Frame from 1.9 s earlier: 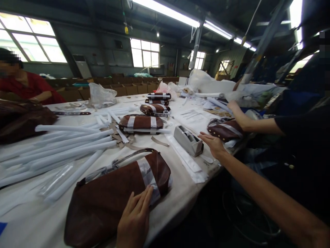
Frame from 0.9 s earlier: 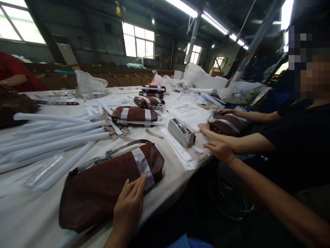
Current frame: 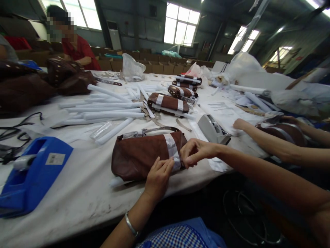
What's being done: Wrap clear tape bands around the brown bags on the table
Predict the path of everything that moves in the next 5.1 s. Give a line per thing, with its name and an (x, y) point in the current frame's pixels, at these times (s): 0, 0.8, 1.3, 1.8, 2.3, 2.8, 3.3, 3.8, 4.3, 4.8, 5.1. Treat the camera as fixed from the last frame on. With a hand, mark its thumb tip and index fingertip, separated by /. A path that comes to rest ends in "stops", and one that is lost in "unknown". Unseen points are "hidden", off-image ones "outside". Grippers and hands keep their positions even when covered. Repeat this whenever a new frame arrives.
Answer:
brown leather handbag: (147, 155) (146, 157) (148, 157) (150, 156) (151, 156) (153, 155) (157, 154) (148, 147) (146, 143) stops
translucent white wrapping strip: hidden hidden hidden hidden hidden hidden hidden hidden (210, 152) (207, 148) (195, 157)
left hand: (168, 170)/(175, 160) (168, 169)/(175, 159) (167, 170)/(175, 161) (168, 170)/(175, 163) (169, 173)/(175, 171) (173, 180)/(178, 168) (132, 179)/(146, 166) (137, 178)/(138, 163) (131, 172)/(136, 158) (131, 170)/(136, 155) (130, 169)/(134, 153)
right hand: (187, 163)/(185, 168) (180, 174)/(180, 175) (173, 155)/(173, 151) (171, 146)/(175, 138) (163, 144)/(159, 135) (166, 142)/(161, 134) (171, 177)/(165, 183) (161, 168)/(155, 163) (208, 147)/(205, 141) (205, 145)/(201, 145) (197, 179)/(193, 180)

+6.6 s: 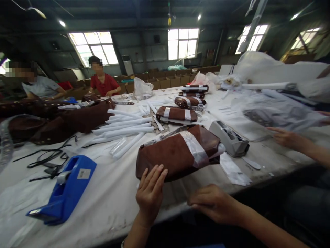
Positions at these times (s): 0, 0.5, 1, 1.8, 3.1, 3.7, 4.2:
brown leather handbag: (178, 153) (187, 170) (186, 170) (190, 171) stops
translucent white wrapping strip: (190, 210) (187, 215) hidden hidden hidden (163, 153) (173, 151)
left hand: (157, 179)/(167, 171) (175, 194)/(184, 185) stops
right hand: (196, 208)/(189, 209) (176, 147)/(179, 150) (165, 150)/(161, 153) (167, 150)/(163, 152) unknown

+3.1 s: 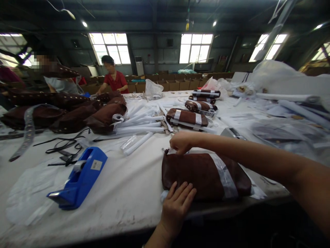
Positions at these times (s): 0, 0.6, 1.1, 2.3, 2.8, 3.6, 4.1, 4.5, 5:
translucent white wrapping strip: hidden (176, 154) (189, 153) (186, 178) (186, 174) (184, 174) (185, 173) stops
left hand: (189, 198)/(197, 190) (188, 197)/(197, 189) (188, 197)/(197, 189) (181, 196)/(188, 186) (181, 199)/(190, 185) (183, 199)/(192, 189) (183, 195)/(192, 187) (186, 195)/(192, 189) (185, 202)/(191, 197)

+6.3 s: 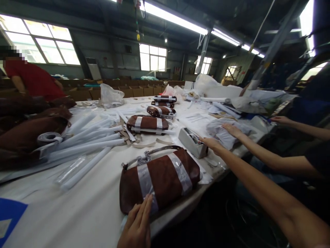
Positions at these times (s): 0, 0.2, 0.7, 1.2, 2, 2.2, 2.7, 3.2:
translucent white wrapping strip: (146, 185) (146, 183) (147, 184) (147, 185) (144, 183) (146, 188) (144, 184) (144, 169)
left hand: (140, 218)/(153, 198) (141, 217)/(153, 198) (141, 217)/(153, 199) (142, 217)/(153, 199) (143, 219)/(151, 197) (142, 220)/(151, 197) (141, 222)/(152, 197) (151, 188)/(154, 171)
right hand: (197, 136)/(199, 141) (197, 137)/(198, 139) (209, 148)/(208, 150) (212, 151)/(213, 152) (149, 191)/(153, 189) (144, 185)/(147, 179) (144, 158)/(147, 153) (168, 169)/(164, 158)

